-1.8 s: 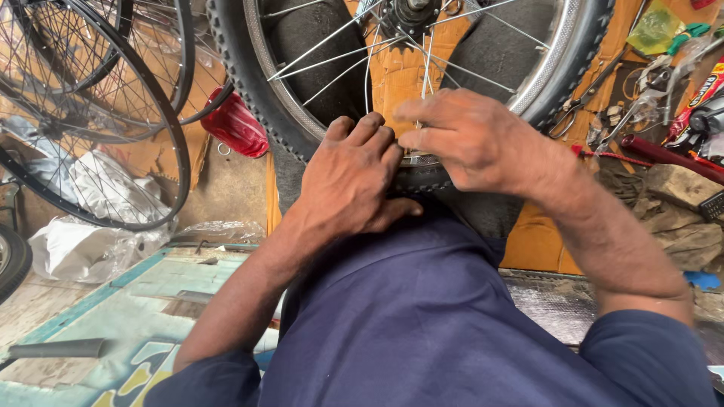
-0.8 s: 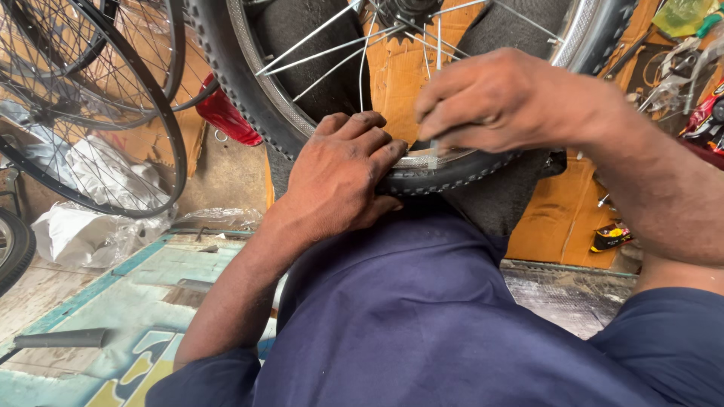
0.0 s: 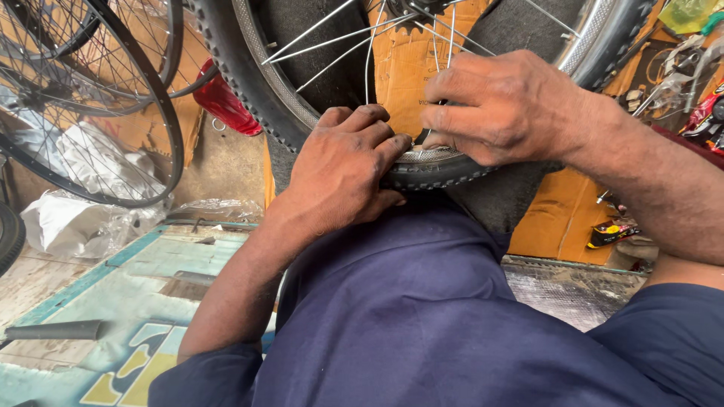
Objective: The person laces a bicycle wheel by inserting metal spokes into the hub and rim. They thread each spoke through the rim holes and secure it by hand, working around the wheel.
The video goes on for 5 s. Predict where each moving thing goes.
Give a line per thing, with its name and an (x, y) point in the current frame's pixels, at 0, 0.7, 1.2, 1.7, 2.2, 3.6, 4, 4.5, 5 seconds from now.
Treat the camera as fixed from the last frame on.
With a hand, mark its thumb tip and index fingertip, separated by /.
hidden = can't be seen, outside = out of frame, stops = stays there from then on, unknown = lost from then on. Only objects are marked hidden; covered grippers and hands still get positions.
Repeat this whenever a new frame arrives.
left hand: (399, 204)/(406, 137) (400, 202)/(406, 136) (398, 201)/(405, 136) (399, 201)/(404, 137) (399, 201)/(405, 135) (404, 199)/(408, 137) (394, 159)/(412, 144) (412, 148)/(426, 137) (422, 149)/(420, 139)
right hand: (444, 136)/(428, 118) (442, 116)/(430, 110) (444, 111)/(430, 106) (444, 114)/(430, 106) (440, 114)/(433, 107) (439, 121)/(431, 111) (439, 117)/(431, 105) (451, 105)/(439, 92) (454, 91)/(454, 85)

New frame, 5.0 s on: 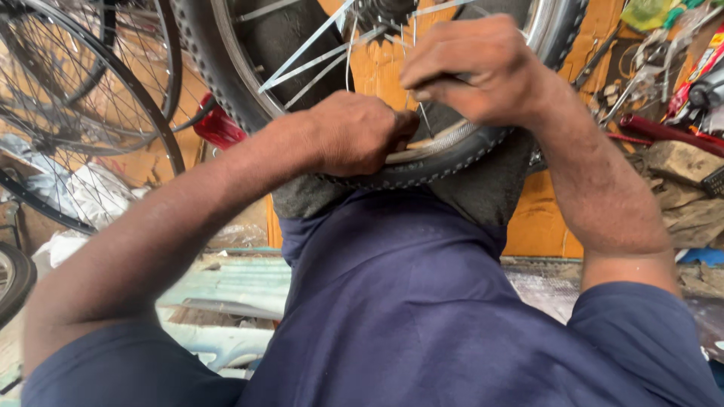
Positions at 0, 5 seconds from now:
left hand: (400, 145)/(398, 137) (420, 137)/(397, 128)

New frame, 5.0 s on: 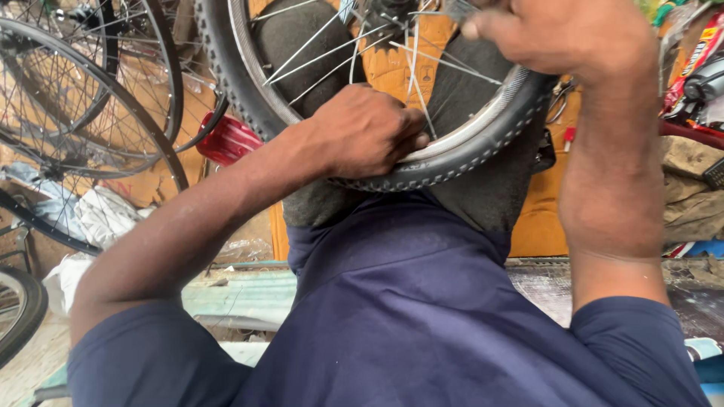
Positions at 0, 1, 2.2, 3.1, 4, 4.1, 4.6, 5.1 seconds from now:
bicycle wheel with knobby tire: (387, 14) (387, 3) (400, 1) (396, 13) (397, 35) (399, 39) (392, 39) (387, 39)
silver metal spoke: (416, 86) (386, 100) stops
left hand: (424, 142)/(401, 135) (403, 175)/(405, 129) (361, 192)/(370, 133) (357, 193)/(368, 134) (357, 198)/(373, 136) (366, 204)/(368, 137) (415, 212)/(403, 147) (404, 208)/(410, 143)

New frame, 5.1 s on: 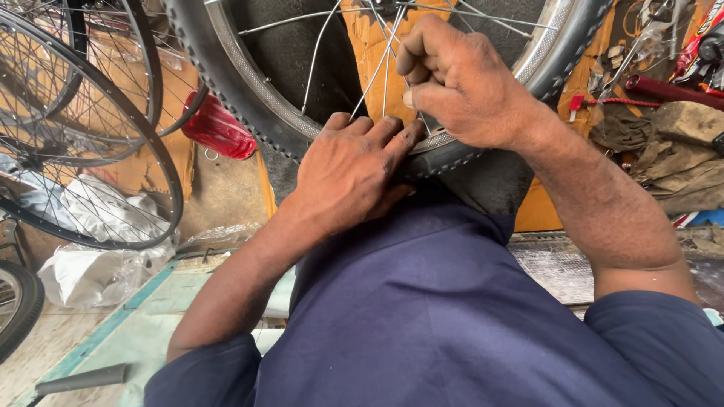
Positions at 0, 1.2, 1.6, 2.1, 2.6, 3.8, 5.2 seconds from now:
bicycle wheel with knobby tire: (390, 6) (386, 13) (388, 10) (387, 15) (387, 18) (384, 9) outside
left hand: (411, 193)/(416, 122) (395, 189)/(416, 124) (392, 190)/(414, 128) (384, 189)/(410, 127) (385, 189)/(406, 131) (397, 148)/(408, 117) (425, 122)/(414, 118)
right hand: (416, 87)/(415, 69) (415, 80)/(405, 86) (420, 120)/(407, 112) (432, 112)/(419, 123) (433, 106)/(415, 119) (417, 78)/(410, 68) (471, 34)/(481, 34)

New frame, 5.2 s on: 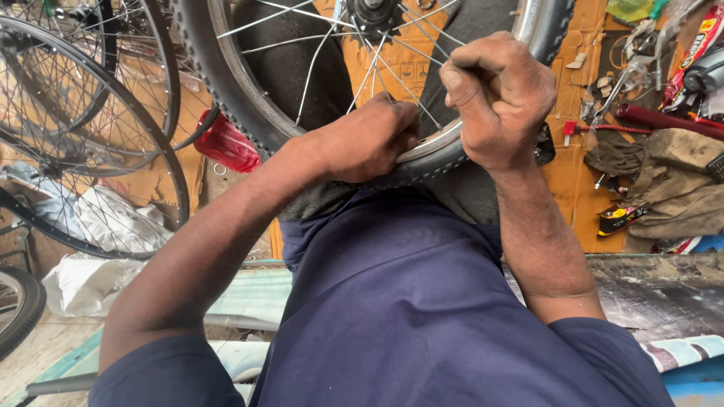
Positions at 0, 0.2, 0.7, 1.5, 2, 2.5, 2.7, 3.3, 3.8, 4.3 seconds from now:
bicycle wheel with knobby tire: (373, 16) (375, 10) (372, 10) (369, 10) (368, 13) (360, 13) (363, 18) (357, 16) (356, 9) (360, 10)
left hand: (415, 139)/(405, 135) (428, 133)/(406, 131) (419, 136)/(404, 131) (424, 135)/(403, 134) (419, 136)/(401, 134) (389, 147)/(417, 118) (353, 160)/(381, 116) (402, 137)/(394, 130) (418, 137)/(395, 135) (409, 138)/(394, 133)
right hand: (451, 60)/(460, 59) (451, 57)/(460, 56) (452, 58)/(462, 55) (453, 55)/(464, 54) (453, 57)/(462, 54) (489, 36)/(495, 35) (494, 32)/(497, 31) (479, 31)/(484, 36) (479, 38)/(485, 35) (482, 43)/(488, 40)

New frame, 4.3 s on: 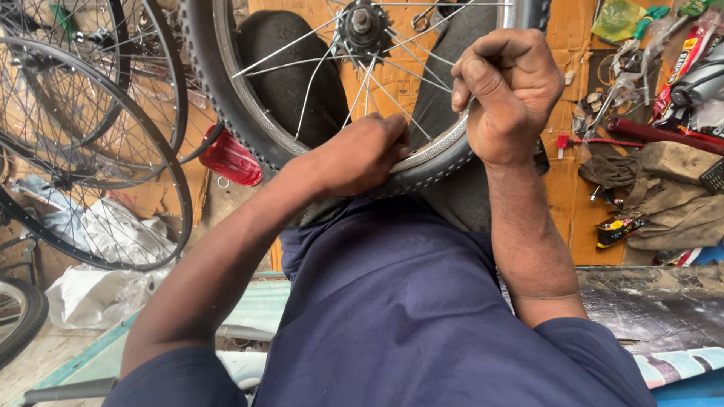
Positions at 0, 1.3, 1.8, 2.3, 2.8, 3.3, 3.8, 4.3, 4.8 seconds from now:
bicycle wheel with knobby tire: (364, 32) (366, 39) (364, 18) (370, 18) (368, 13) (364, 13) (362, 14) (376, 10) (366, 12)
silver metal spoke: hidden hidden hidden hidden outside outside outside (359, 109) (359, 109)
silver metal spoke: hidden (399, 80) (384, 88) (406, 95) (385, 101) (389, 102) (380, 99) (436, 84) hidden
left hand: (410, 149)/(396, 145) (374, 69)/(357, 69) (356, 77)/(339, 64) (392, 78)/(390, 49) (392, 83)/(402, 68) (397, 88)/(404, 78) (376, 81)/(379, 70) (378, 74)/(401, 72) (402, 80)/(412, 63)
right hand: (476, 61)/(482, 58) (420, 87)/(422, 56) (383, 127)/(380, 84) (426, 69)/(421, 57) outside outside outside (435, 131)/(439, 112) (438, 91)/(444, 63)

